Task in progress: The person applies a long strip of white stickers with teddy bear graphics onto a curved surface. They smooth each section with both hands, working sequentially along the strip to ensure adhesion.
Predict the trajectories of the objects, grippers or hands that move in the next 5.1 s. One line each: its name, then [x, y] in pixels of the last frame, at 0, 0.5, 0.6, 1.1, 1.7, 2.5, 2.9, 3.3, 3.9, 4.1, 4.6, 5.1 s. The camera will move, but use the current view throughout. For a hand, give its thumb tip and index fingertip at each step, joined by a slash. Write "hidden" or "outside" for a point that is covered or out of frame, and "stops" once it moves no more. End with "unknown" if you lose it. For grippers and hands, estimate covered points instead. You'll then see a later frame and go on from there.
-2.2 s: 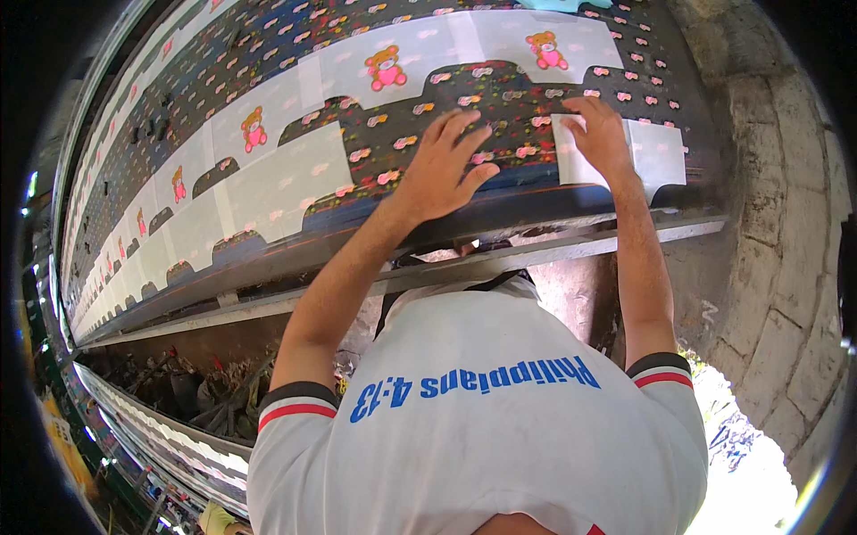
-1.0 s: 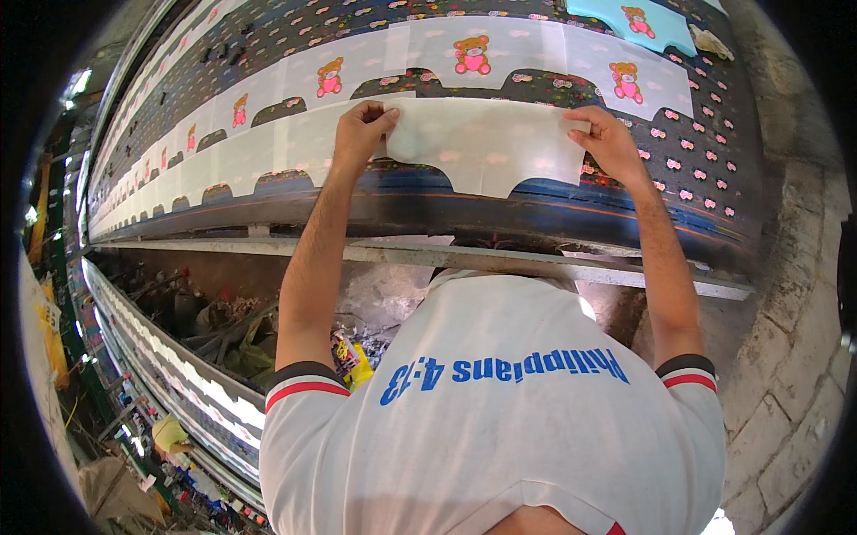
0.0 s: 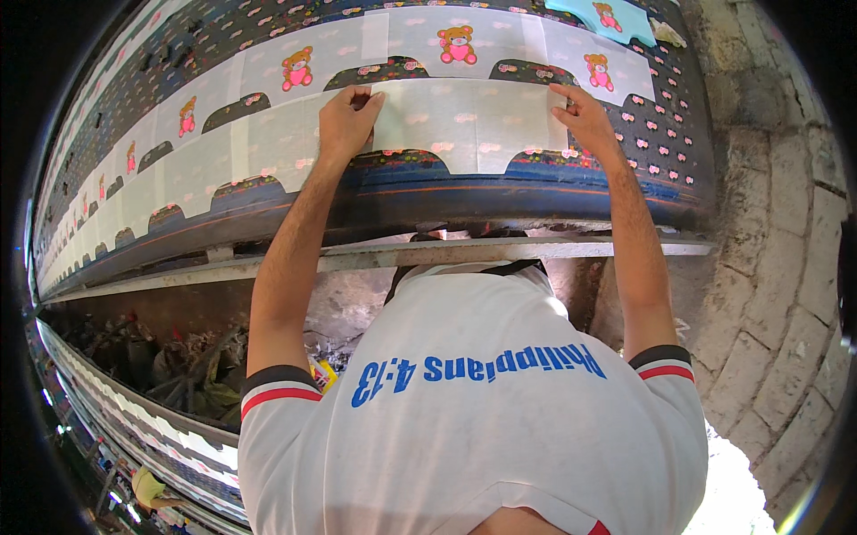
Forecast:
white fabric cutout: [469, 123] [482, 118] [472, 121] [503, 124] [503, 124] [503, 124] [503, 124] [503, 124] [503, 124] [503, 124] hidden hidden
left hand: [383, 97]/[375, 98] [503, 153]/[483, 94] [551, 154]/[531, 97] [570, 150]/[538, 105] [630, 239]/[625, 213] [552, 302]/[545, 280] [612, 269]/[600, 252] [659, 296]/[651, 287] [603, 379]/[599, 380] [581, 423]/[579, 423] [557, 472]/[558, 470] [556, 471]/[556, 474]
right hand: [552, 110]/[551, 85] [555, 122]/[545, 85] [555, 120]/[549, 84] [624, 198]/[626, 177] [615, 201]/[613, 183] [535, 281]/[521, 267] [606, 247]/[595, 239] [625, 259]/[615, 262] [567, 391]/[562, 391] [539, 429]/[534, 426] [519, 478]/[516, 479] [518, 471]/[524, 467]

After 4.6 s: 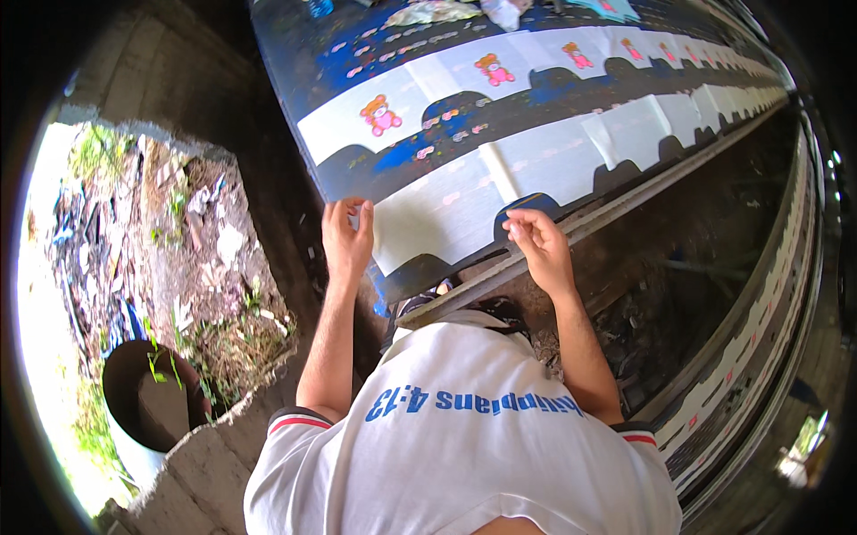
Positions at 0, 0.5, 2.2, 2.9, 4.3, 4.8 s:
white fabric cutout: [428, 221] [453, 226] [414, 196] [398, 194] [372, 209] [372, 209]
white fabric cutout: [549, 163] [549, 163] [549, 163] [549, 163] [515, 165] [503, 150]
left hand: [371, 206]/[362, 204] [460, 269]/[459, 266] [329, 200]/[324, 199] [490, 162]/[445, 140] [462, 156]/[451, 156] [450, 136]/[436, 149]
right hand: [513, 226]/[507, 215] [468, 198]/[463, 209] [480, 141]/[467, 130] [541, 134]/[546, 129] [582, 120]/[574, 115] [564, 100]/[567, 101]

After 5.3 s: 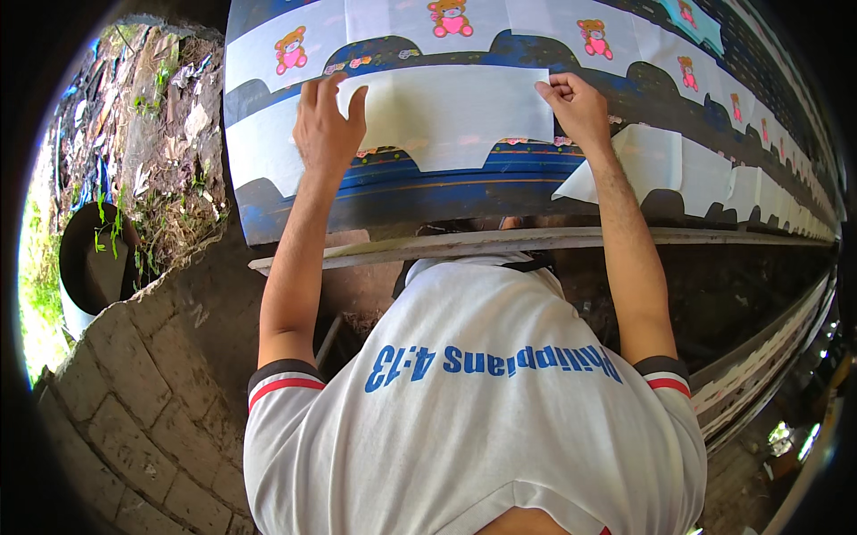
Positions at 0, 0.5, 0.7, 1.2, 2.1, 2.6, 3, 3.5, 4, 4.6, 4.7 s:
white fabric cutout: [445, 114] [425, 114] [401, 116] stops
white fabric cutout: [643, 160] [643, 160] [634, 164] [636, 191] [581, 118] [589, 119] [595, 120] [568, 113] stops
white fabric cutout: [706, 178] [706, 178] [706, 178] [706, 178] [706, 178] [706, 178] [706, 178] [706, 178] [704, 174] [677, 137] [676, 138]
left hand: [369, 89]/[342, 76] [561, 140]/[534, 86] [603, 198]/[605, 159] [596, 238]/[599, 233] [491, 71]/[474, 61] [497, 71]/[483, 58] [572, 111]/[543, 65] [657, 150]/[650, 125] [649, 119]/[643, 117] [615, 87]/[599, 82] [616, 87]/[599, 83]
right hand: [539, 84]/[549, 83] [646, 127]/[646, 112] [641, 142]/[644, 120] [642, 147]/[644, 130] [640, 107]/[650, 114] [646, 110]/[654, 105] [708, 145]/[713, 135] [710, 167]/[713, 149] [709, 161]/[711, 150] [702, 125]/[706, 129] [702, 125]/[706, 129]

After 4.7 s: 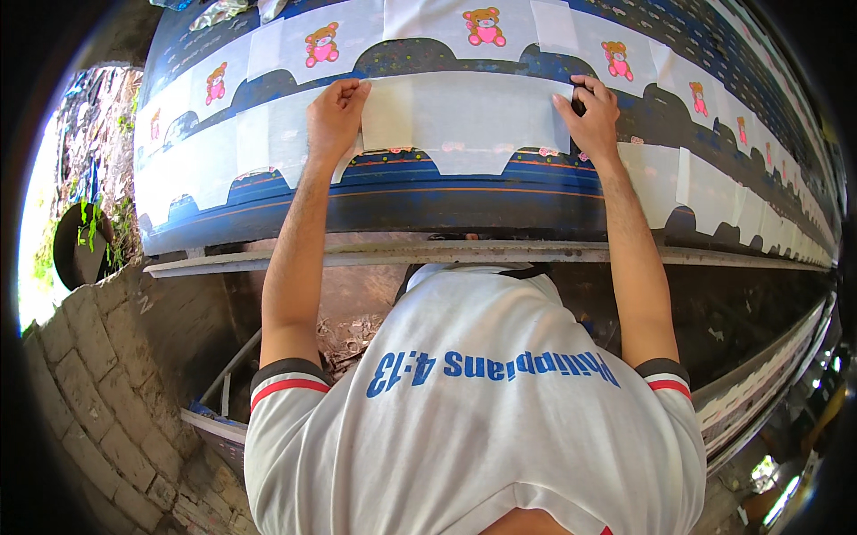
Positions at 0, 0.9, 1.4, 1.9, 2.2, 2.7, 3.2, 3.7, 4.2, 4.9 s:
white fabric cutout: [463, 120] [461, 115] [413, 119] stops
white fabric cutout: [652, 183] [652, 183] [646, 182] [640, 179] [620, 156] [610, 140] [614, 140] [625, 141] [636, 142] [668, 157]
left hand: [366, 86]/[360, 87] [556, 156]/[559, 101] [601, 156]/[594, 151] [560, 119]/[557, 113] [513, 83]/[508, 72] [506, 72]/[497, 60] [511, 75]/[502, 66] [509, 72]/[497, 66] [586, 116]/[561, 78] [668, 157]/[665, 150]
right hand: [554, 100]/[570, 105] [610, 122]/[613, 118] [668, 162]/[669, 144] [668, 154]/[669, 149] [665, 141]/[665, 139] [652, 122]/[656, 119] [653, 119]/[656, 117] [651, 117]/[654, 116] [674, 141]/[678, 128] [717, 191]/[722, 174]

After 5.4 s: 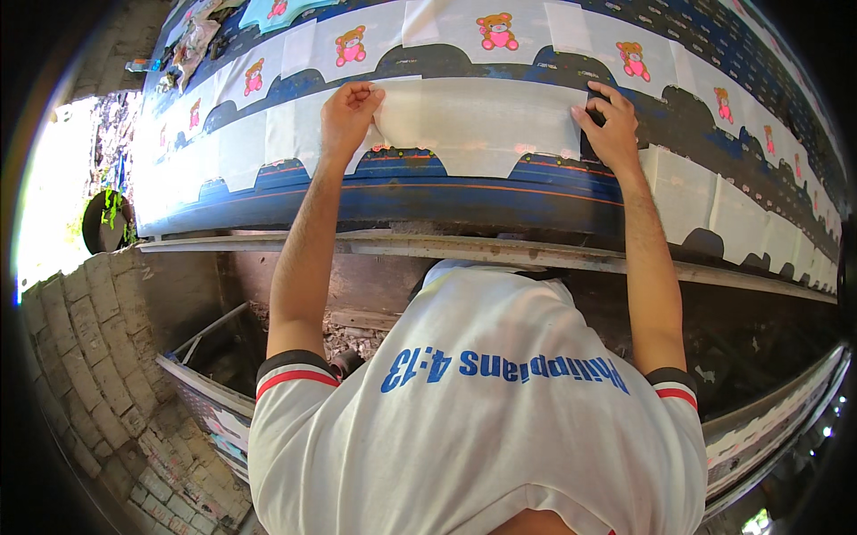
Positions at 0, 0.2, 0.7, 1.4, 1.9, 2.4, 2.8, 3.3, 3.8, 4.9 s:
white fabric cutout: [478, 124] [478, 124] [480, 124] [469, 124] [335, 127] stops
white fabric cutout: [680, 197] [680, 197] [680, 197] [680, 197] [661, 191] [670, 223] [612, 155] [608, 141] [610, 141] [583, 134]
left hand: [381, 91]/[375, 88] [387, 88]/[380, 85] [388, 91]/[377, 83] [583, 172]/[568, 113] [635, 158]/[620, 142] [655, 257]/[657, 250] [539, 106]/[524, 101] [535, 89]/[517, 90] [536, 84]/[512, 77] [692, 175]/[691, 165]
right hand: [576, 112]/[588, 113] [575, 111]/[586, 113] [575, 109]/[587, 114] [611, 204]/[617, 183] [692, 184]/[694, 167] [689, 185]/[687, 176] [677, 153]/[678, 148] [674, 138]/[680, 142] [672, 138]/[678, 139] [744, 210]/[748, 193]

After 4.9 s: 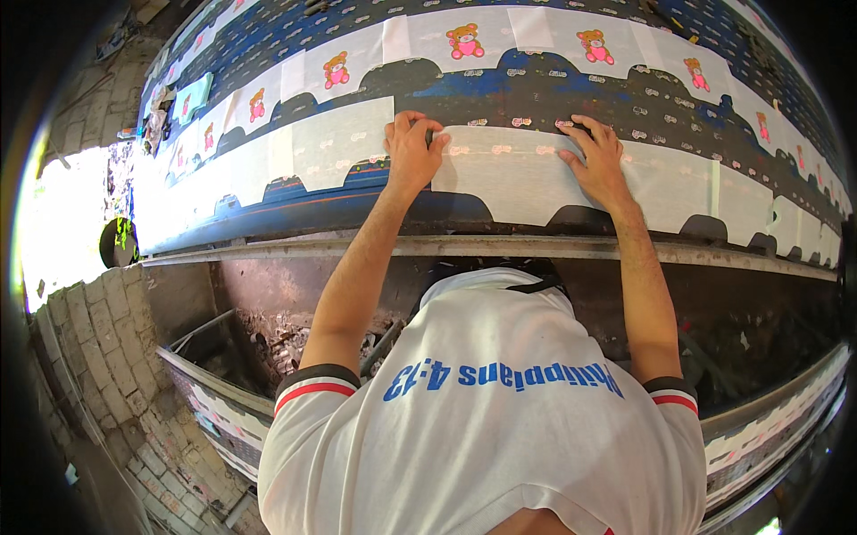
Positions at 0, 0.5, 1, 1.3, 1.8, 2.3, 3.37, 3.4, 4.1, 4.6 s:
white fabric cutout: [516, 171] [481, 154] [447, 131] [444, 131] [445, 129] [432, 127] [439, 130] stops
white fabric cutout: [666, 191] [666, 191] [666, 191] [666, 191] [666, 191] [666, 191] [658, 201] [653, 196] [578, 135] [578, 135]
left hand: [444, 138]/[439, 129] [394, 118]/[387, 108] [369, 109]/[365, 110] [371, 109]/[366, 110] [373, 110]/[360, 102] [510, 131]/[482, 90] [607, 194]/[607, 187] [596, 183]/[594, 175] [495, 101]/[477, 89] [496, 102]/[478, 91]
right hand: [564, 153]/[563, 128] [557, 138]/[558, 128] [528, 104]/[544, 100] [527, 104]/[545, 100] [535, 106]/[544, 100] [664, 144]/[666, 135] [687, 170]/[687, 163] [685, 168]/[685, 161] [642, 117]/[653, 120] [640, 114]/[652, 119]

